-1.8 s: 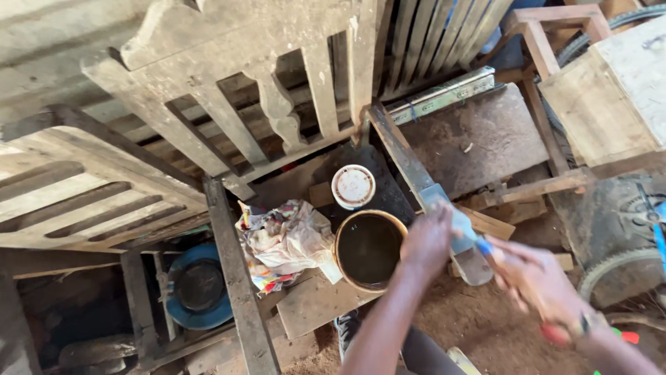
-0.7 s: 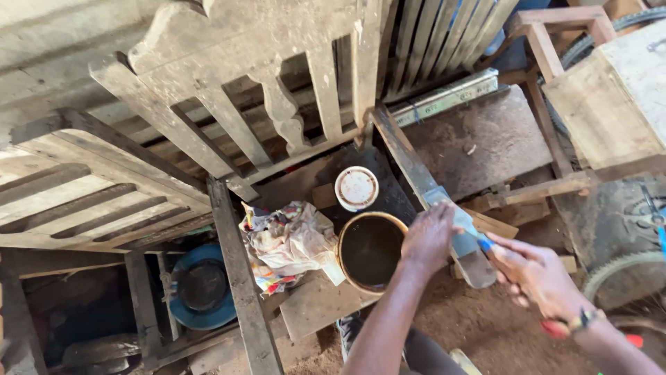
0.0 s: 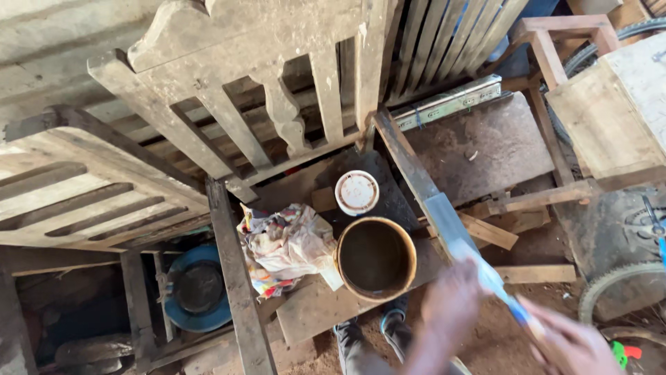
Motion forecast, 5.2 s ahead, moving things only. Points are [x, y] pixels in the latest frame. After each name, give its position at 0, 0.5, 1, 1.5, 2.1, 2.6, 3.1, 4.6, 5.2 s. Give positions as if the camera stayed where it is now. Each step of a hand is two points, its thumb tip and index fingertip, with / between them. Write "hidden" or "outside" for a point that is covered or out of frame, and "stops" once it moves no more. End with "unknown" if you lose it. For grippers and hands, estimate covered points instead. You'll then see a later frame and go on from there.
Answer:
wide chisel with wooden handle and blue collar: [517, 310] [504, 283] [491, 252] [483, 243] [489, 257] [487, 243] [512, 260] [554, 329] [543, 317]
left hand: [486, 289]/[470, 268] [468, 269]/[467, 254] [457, 235]/[454, 213] [456, 227]/[449, 202] [465, 242]/[453, 219] [460, 232]/[452, 207] [479, 245]/[471, 230] [520, 305]/[506, 275] [505, 290]/[495, 260]
right hand: [529, 320]/[514, 297] [522, 300]/[512, 280] [510, 267]/[498, 254] [501, 251]/[490, 242] [508, 270]/[497, 256] [503, 254]/[491, 242] [524, 271]/[509, 264] [556, 323]/[538, 305] [572, 335]/[555, 314]

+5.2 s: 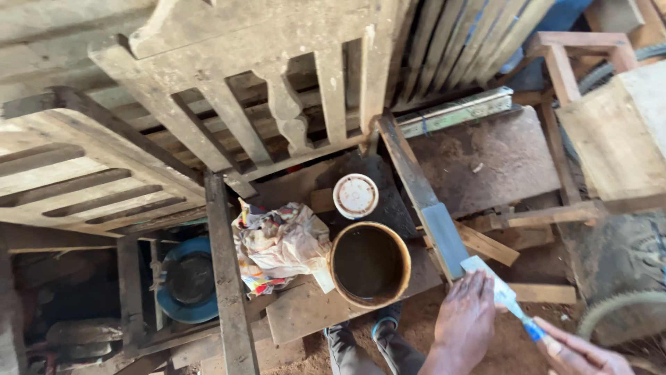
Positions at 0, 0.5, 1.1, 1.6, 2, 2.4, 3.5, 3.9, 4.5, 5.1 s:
wide chisel with wooden handle and blue collar: [532, 328] [534, 333] [547, 339] [534, 306] [484, 245] [514, 281] [512, 291] [515, 330] [524, 331] [529, 335]
left hand: [495, 297]/[487, 266] [502, 302]/[485, 269] [504, 305]/[499, 273] [499, 278]/[493, 253] [464, 229]/[459, 211] [481, 265]/[484, 242] [483, 268]/[482, 249] [480, 302]/[479, 270] [494, 300]/[488, 268] [496, 303]/[494, 281]
right hand: [561, 348]/[546, 326] [552, 351]/[538, 326] [563, 345]/[548, 325] [546, 323]/[533, 302] [501, 259]/[490, 248] [526, 294]/[513, 279] [521, 306]/[513, 287] [523, 339]/[516, 321] [528, 337]/[520, 312] [533, 338]/[527, 314]

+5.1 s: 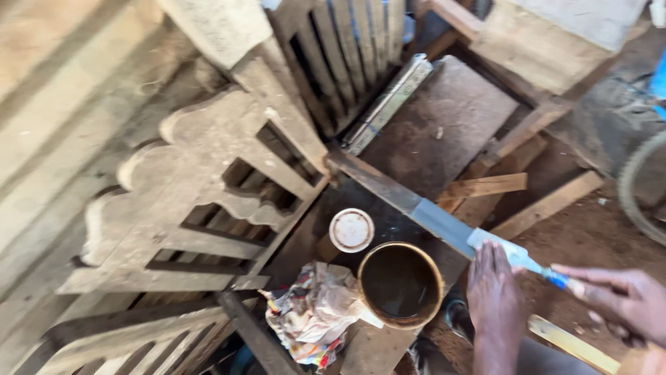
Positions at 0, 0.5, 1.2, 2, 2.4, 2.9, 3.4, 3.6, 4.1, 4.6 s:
wide chisel with wooden handle and blue collar: [555, 278] [539, 279] [542, 272] [464, 241] [558, 320] [590, 349] [601, 358] [579, 371] outside [588, 371]
left hand: [511, 265]/[497, 246] [493, 269]/[484, 256] [492, 253]/[481, 243] [436, 234]/[423, 218] [455, 264]/[453, 250] [482, 316]/[478, 308] [506, 330]/[519, 301] [538, 325]/[538, 304] [587, 331]/[575, 300] [610, 350]/[600, 313]
right hand: [559, 281]/[542, 259] [546, 286]/[526, 267] [560, 283]/[541, 262] [480, 252]/[462, 239] [585, 343]/[545, 293] [597, 350]/[561, 304] [580, 348]/[562, 327] [579, 351]/[536, 351] [590, 341]/[540, 369] [590, 331]/[541, 350]

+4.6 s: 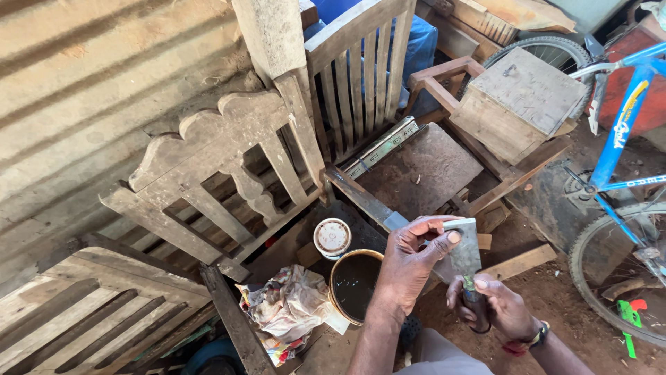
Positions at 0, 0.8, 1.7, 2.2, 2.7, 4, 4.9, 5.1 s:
wide chisel with wooden handle and blue collar: [468, 288] [460, 288] [392, 281] [376, 276] [446, 278] [444, 250] [460, 254] [463, 249]
left hand: [460, 238]/[462, 225] [443, 235]/[444, 222] [348, 266]/[344, 263] [362, 266]/[350, 268] [387, 238]/[396, 243] [416, 239]/[406, 220] [437, 261]/[422, 245] [437, 245]/[424, 226]
right hand: [482, 279]/[453, 301] [469, 281]/[449, 305] [395, 287]/[394, 293] [382, 292]/[379, 287] [456, 301]/[453, 273] [456, 247]/[447, 244] [469, 244]/[459, 243] [466, 235]/[457, 239]

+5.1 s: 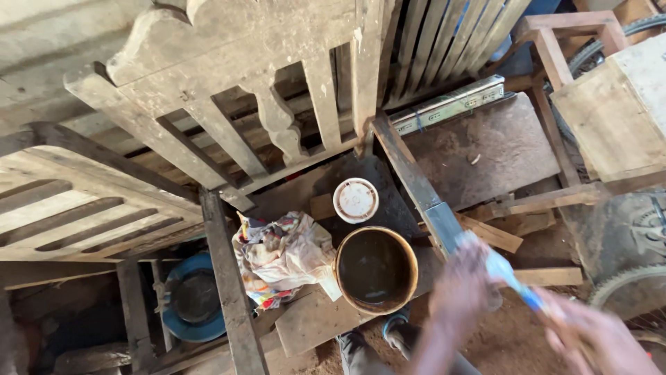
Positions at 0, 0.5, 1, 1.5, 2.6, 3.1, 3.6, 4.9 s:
wide chisel with wooden handle and blue collar: [529, 298] [535, 304] [544, 318] [535, 310] [541, 308] [517, 288] [506, 263] [538, 298]
left hand: [492, 278]/[483, 247] [497, 280]/[485, 248] [506, 292]/[490, 261] [487, 291]/[484, 262] [505, 288]/[490, 264] [478, 285]/[467, 249] [481, 258]/[470, 232] [499, 275]/[483, 243]
right hand: [542, 285]/[523, 280] [558, 303]/[537, 292] [566, 311]/[547, 305] [558, 312]/[540, 291] [560, 304]/[540, 305] [543, 292]/[522, 282] [525, 260]/[517, 274] [570, 299]/[548, 289]

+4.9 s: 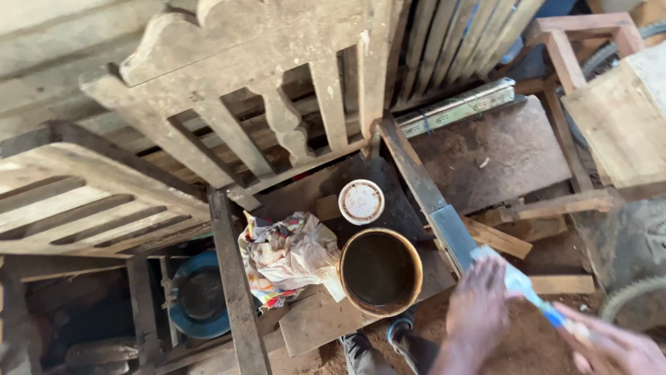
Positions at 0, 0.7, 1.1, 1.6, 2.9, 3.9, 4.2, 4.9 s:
wide chisel with wooden handle and blue collar: [552, 315] [522, 259] [545, 328] [549, 329] [518, 269] [537, 342] [488, 275] [532, 338]
left hand: [511, 289]/[496, 254] [487, 250]/[479, 225] [511, 303]/[494, 268] [503, 294]/[498, 262] [486, 253]/[474, 227] [490, 316]/[479, 279] [461, 259]/[446, 232] [499, 318]/[478, 282]
right hand: [586, 318]/[562, 306] [541, 267]/[523, 261] [565, 314]/[545, 306] [562, 300]/[544, 287] [537, 282]/[519, 270] [565, 327]/[545, 313] [521, 290]/[504, 280] [566, 337]/[541, 322]

